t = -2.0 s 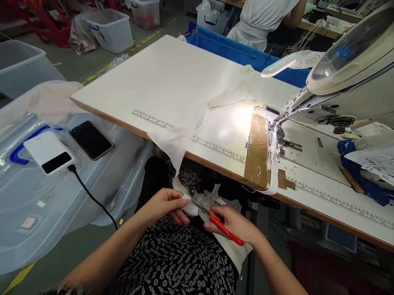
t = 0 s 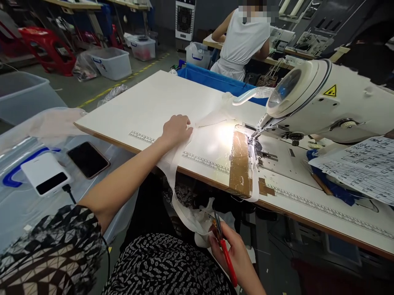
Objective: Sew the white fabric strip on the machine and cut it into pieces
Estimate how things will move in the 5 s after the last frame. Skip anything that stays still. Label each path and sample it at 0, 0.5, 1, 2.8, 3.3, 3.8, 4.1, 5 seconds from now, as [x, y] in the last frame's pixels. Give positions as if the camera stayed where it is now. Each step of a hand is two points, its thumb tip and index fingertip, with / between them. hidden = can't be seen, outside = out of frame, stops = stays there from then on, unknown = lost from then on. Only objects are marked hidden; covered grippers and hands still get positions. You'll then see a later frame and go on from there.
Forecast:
red and orange scissors: [223, 244] [221, 249] [218, 249] [326, 267] [268, 254] [227, 244] [206, 240] [193, 236]
white fabric strip: [171, 162] [173, 166] [177, 164] [174, 196] [179, 215] [177, 203] [177, 203] [174, 198]
left hand: [189, 129]/[189, 130] [186, 148]/[183, 146] [183, 164]/[176, 159] [179, 184]/[179, 188] [182, 219]/[177, 223] [179, 217]/[177, 223] [173, 223]/[174, 227] [169, 223]/[170, 232]
right hand: [209, 235]/[214, 244] [210, 238]/[215, 249] [207, 242]/[211, 252] [271, 253]/[265, 246] unknown

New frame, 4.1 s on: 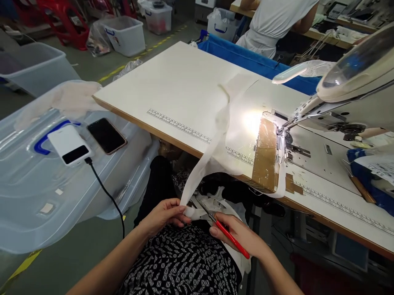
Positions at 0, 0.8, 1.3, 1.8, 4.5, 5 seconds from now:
red and orange scissors: [220, 226] [205, 220] [205, 220] [202, 217] hidden hidden
white fabric strip: [191, 187] [189, 182] [190, 178] [190, 177] hidden hidden
right hand: [208, 228]/[223, 232] [197, 222]/[213, 221] [199, 221]/[213, 222] [198, 216]/[208, 218] unknown

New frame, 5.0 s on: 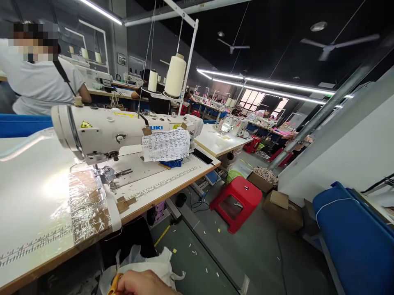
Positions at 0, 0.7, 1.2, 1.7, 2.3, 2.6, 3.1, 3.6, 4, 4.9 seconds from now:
red and orange scissors: hidden [130, 292] outside outside outside outside [133, 286] [156, 275] outside outside
white fabric strip: hidden outside outside outside outside outside [149, 253] outside outside outside

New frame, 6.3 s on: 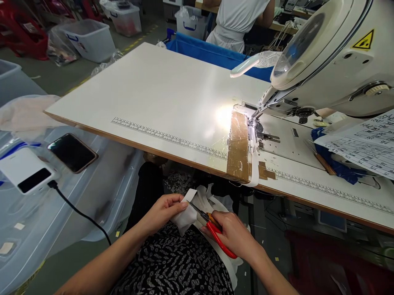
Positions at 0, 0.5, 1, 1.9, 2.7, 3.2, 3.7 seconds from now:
red and orange scissors: [211, 225] [208, 222] [208, 222] [278, 239] [281, 134] stops
white fabric strip: [186, 214] [184, 214] [185, 216] [187, 221] [187, 212] [200, 211] [209, 148]
left hand: [191, 202]/[187, 212] [190, 203]/[184, 212] [192, 205]/[186, 214] [196, 210]/[190, 218] [198, 194]/[201, 187] [203, 210]/[203, 200] [157, 113]/[146, 125]
right hand: [200, 226]/[220, 230] [198, 223]/[214, 225] [198, 225]/[214, 226] [265, 231]/[286, 249] [245, 165]/[241, 173] [254, 215]/[244, 212] outside

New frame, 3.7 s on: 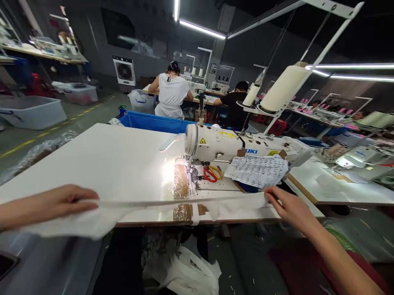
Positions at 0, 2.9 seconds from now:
right hand: [268, 194]/[265, 196] [225, 219]/[224, 203]

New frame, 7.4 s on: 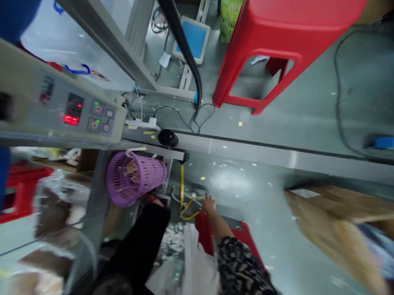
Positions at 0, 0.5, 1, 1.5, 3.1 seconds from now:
yellow and white measuring tape: [187, 205] [194, 203] outside hidden hidden
right hand: [205, 199]/[206, 196] [203, 195]/[205, 193] outside unknown

